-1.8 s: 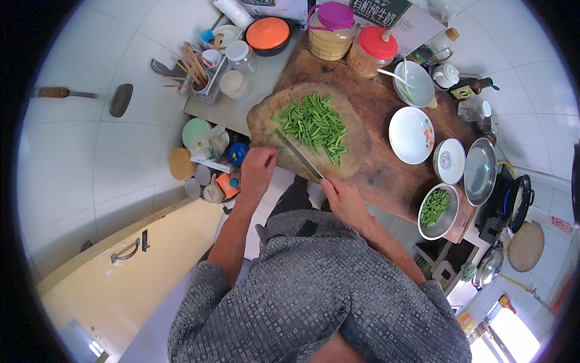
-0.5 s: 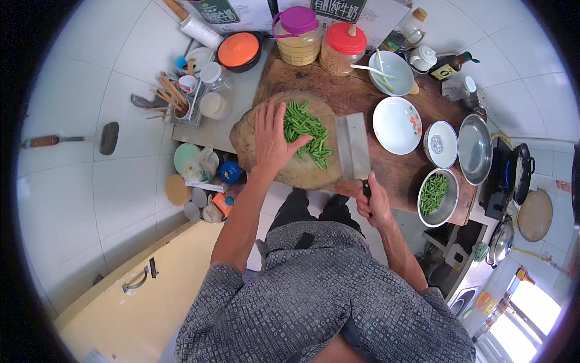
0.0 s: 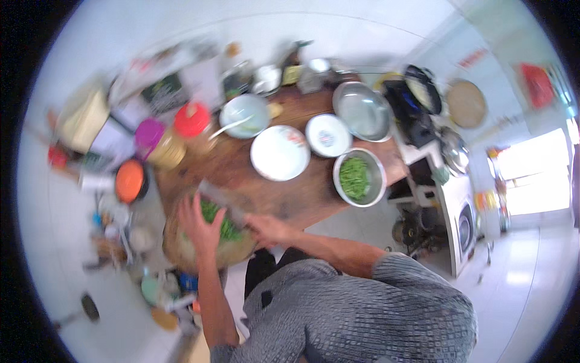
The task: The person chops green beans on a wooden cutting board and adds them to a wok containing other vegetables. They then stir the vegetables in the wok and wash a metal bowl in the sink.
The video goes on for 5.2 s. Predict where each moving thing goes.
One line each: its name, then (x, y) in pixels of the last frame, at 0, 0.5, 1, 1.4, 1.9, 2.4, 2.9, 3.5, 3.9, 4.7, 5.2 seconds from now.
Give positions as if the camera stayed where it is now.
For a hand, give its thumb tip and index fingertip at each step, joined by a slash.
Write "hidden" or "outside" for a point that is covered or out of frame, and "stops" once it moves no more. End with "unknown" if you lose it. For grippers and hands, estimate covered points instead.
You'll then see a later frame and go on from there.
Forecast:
steel cleaver with black handle: (227, 207) (210, 214) (217, 203) (316, 179) (381, 168) (370, 176) (268, 219) (235, 232) (211, 242) (352, 171) (386, 181)
chopped green beans: (218, 221) (208, 229) (199, 213) (289, 162) (360, 178) (216, 236) (216, 236) (212, 240) (201, 238) (344, 177) (353, 181)
left hand: (222, 213)/(196, 197) (195, 203)/(181, 199) (207, 190)/(192, 181) (316, 158)/(308, 140) (369, 172)/(367, 166) (351, 154)/(349, 153) (198, 214)/(188, 204) (219, 236)/(197, 227) (209, 233)/(192, 228) (355, 173)/(351, 166) (351, 168)/(349, 167)
right hand: (248, 219)/(247, 232) (225, 220)/(222, 235) (237, 213)/(235, 230) (327, 192)/(320, 208) (389, 190)/(382, 201) (378, 198)/(372, 211) (297, 227)/(304, 246) (260, 241)/(268, 260) (234, 254)/(237, 269) (355, 210)/(345, 221) (390, 205)/(380, 208)

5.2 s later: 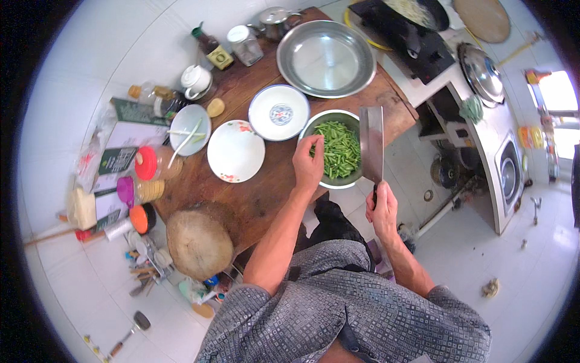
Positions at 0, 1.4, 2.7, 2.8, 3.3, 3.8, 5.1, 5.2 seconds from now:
steel cleaver with black handle: (372, 148) (218, 199) (224, 194) stops
chopped green beans: (337, 150) (337, 150) (337, 150) (335, 149) (374, 154) (438, 128) (408, 5) (408, 5)
small stainless steel bowl: (335, 149) (335, 149) (338, 149) (337, 149) (383, 150) (449, 124) outside outside
left hand: (321, 141)/(320, 138) (239, 232)/(238, 227) (301, 188)/(296, 179) (302, 182)/(288, 173) (348, 182)/(340, 175) (414, 138)/(407, 129) (454, 30)/(438, 21) (455, 28)/(439, 20)
right hand: (381, 183)/(369, 186) (243, 217)/(237, 205) (347, 179)/(341, 184) (345, 175)/(340, 180) (386, 182)/(378, 186) (442, 161)/(435, 162) (454, 7)/outside (454, 5)/outside

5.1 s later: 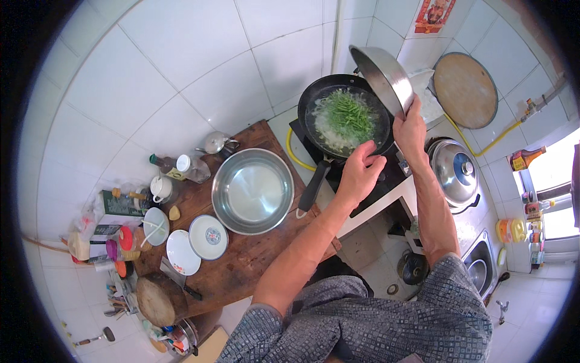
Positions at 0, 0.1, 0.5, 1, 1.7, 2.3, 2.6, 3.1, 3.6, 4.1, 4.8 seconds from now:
small stainless steel bowl: (383, 80) (377, 79) (390, 86) (418, 87) (401, 99) (236, 264) (246, 282) (248, 276) stops
clear salt jar: (195, 170) (195, 170) (195, 170) (195, 170) (195, 170) (195, 170) (195, 170) (195, 170) (193, 188) (190, 196) (177, 216)
white jar lid: (183, 163) (183, 163) (183, 163) (183, 163) (183, 163) (183, 163) (183, 163) (183, 163) (187, 183) (180, 195) (169, 224)
left hand: (383, 159)/(371, 143) (382, 157)/(371, 142) (352, 137)/(343, 123) (299, 58)/(301, 49) (286, 89)/(293, 84) (234, 290)/(233, 281) (247, 303)/(246, 297) (235, 292)/(228, 287) (194, 238)/(185, 229) (189, 198)/(177, 189) (189, 227)/(170, 205)
right hand: (402, 113)/(417, 97) (401, 112)/(415, 92) (406, 118)/(415, 107) (412, 127)/(436, 108) (404, 134)/(399, 131) (269, 280)/(273, 278) (268, 265)/(272, 252) (193, 175)/(198, 149) (190, 193)/(189, 172) (194, 208)/(185, 178) (179, 226)/(166, 203)

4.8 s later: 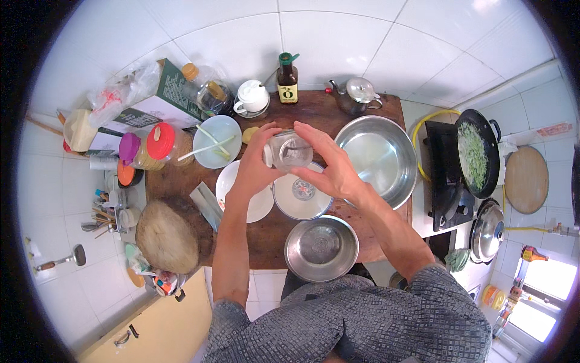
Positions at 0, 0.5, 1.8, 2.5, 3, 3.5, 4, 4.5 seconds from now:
clear salt jar: (291, 151) (286, 150) (305, 157) (360, 157) (401, 165) (376, 154) (321, 137) (294, 121)
white jar lid: (268, 155) (266, 158) (282, 169) (336, 162) (379, 167) (350, 163) (299, 156) (280, 129)
small metal spoon: (294, 149) (303, 151) (334, 166) (433, 174) (501, 182) (480, 174) (444, 151) (360, 124)
left hand: (292, 170)/(279, 130) (295, 168)/(277, 129) (308, 173)/(291, 131) (353, 177)/(348, 136) (390, 182)/(392, 138) (369, 171)/(354, 129) (327, 142)/(294, 118) (298, 134)/(284, 110)
right hand: (297, 168)/(301, 130) (316, 158)/(320, 154) (366, 174)/(373, 174) (474, 191)/(471, 193) (517, 192)/(514, 196) (514, 210)/(514, 212) (486, 187)/(488, 186) (396, 143)/(400, 143)

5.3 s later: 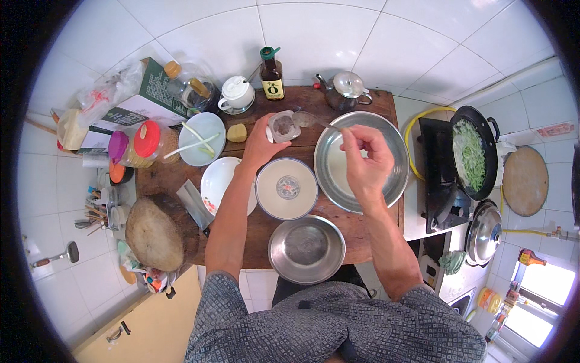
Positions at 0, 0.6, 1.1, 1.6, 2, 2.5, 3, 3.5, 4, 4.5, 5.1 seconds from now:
white jar lid: (269, 134) (260, 133) (291, 113) (281, 114) stops
small metal spoon: (317, 123) (282, 114) hidden hidden hidden hidden hidden hidden hidden hidden hidden
metal spatula with wooden handle: (57, 258) (57, 258) (57, 258) (57, 258) (57, 258) (57, 258) (57, 258) (57, 258) (57, 252) (103, 259) (222, 330)
left hand: (287, 142)/(274, 115) (281, 142)/(262, 116) (304, 124)/(295, 95) (305, 122)/(296, 87) (292, 163)/(267, 139) (297, 241)/(303, 233) (257, 260)/(268, 245) (106, 262)/(109, 257) (72, 248)/(71, 245) (110, 241)/(108, 235) (211, 249)/(203, 242)
right hand: (344, 133)/(348, 133) (301, 125)/(306, 118) (317, 220)/(318, 211) (341, 235)/(344, 229) (357, 232)/(360, 224) (302, 255)/(299, 243) (273, 230)/(269, 229) (185, 258)/(186, 256) (133, 276)/(134, 272) (118, 267)/(118, 272) (263, 332)/(266, 305)

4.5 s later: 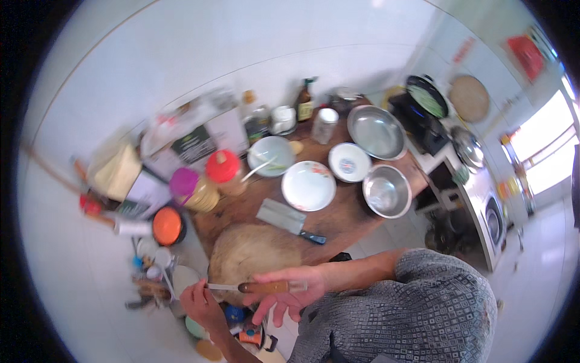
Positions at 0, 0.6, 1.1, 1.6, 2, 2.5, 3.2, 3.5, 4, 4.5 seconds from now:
metal spatula with wooden handle: (227, 288) (419, 169) (480, 120) (453, 112) (447, 100) (446, 95) (464, 110) (471, 110) (452, 103) (448, 94)
left hand: (204, 290)/(201, 282) (358, 180)/(360, 165) (447, 173)/(448, 160) (438, 172)/(437, 162) (447, 170)/(445, 161) (451, 166)/(449, 158) (453, 163)/(451, 155) (457, 153)/(457, 145) (454, 154)/(452, 147) (451, 158)/(448, 151)
right hand: (257, 282)/(246, 303) (421, 211)/(407, 197) (481, 143)/(478, 134) (458, 126)/(454, 121) (450, 113)/(446, 109) (448, 109)/(444, 104) (467, 122)/(462, 117) (478, 124)/(473, 119) (456, 118)/(451, 113) (450, 108)/(447, 102)

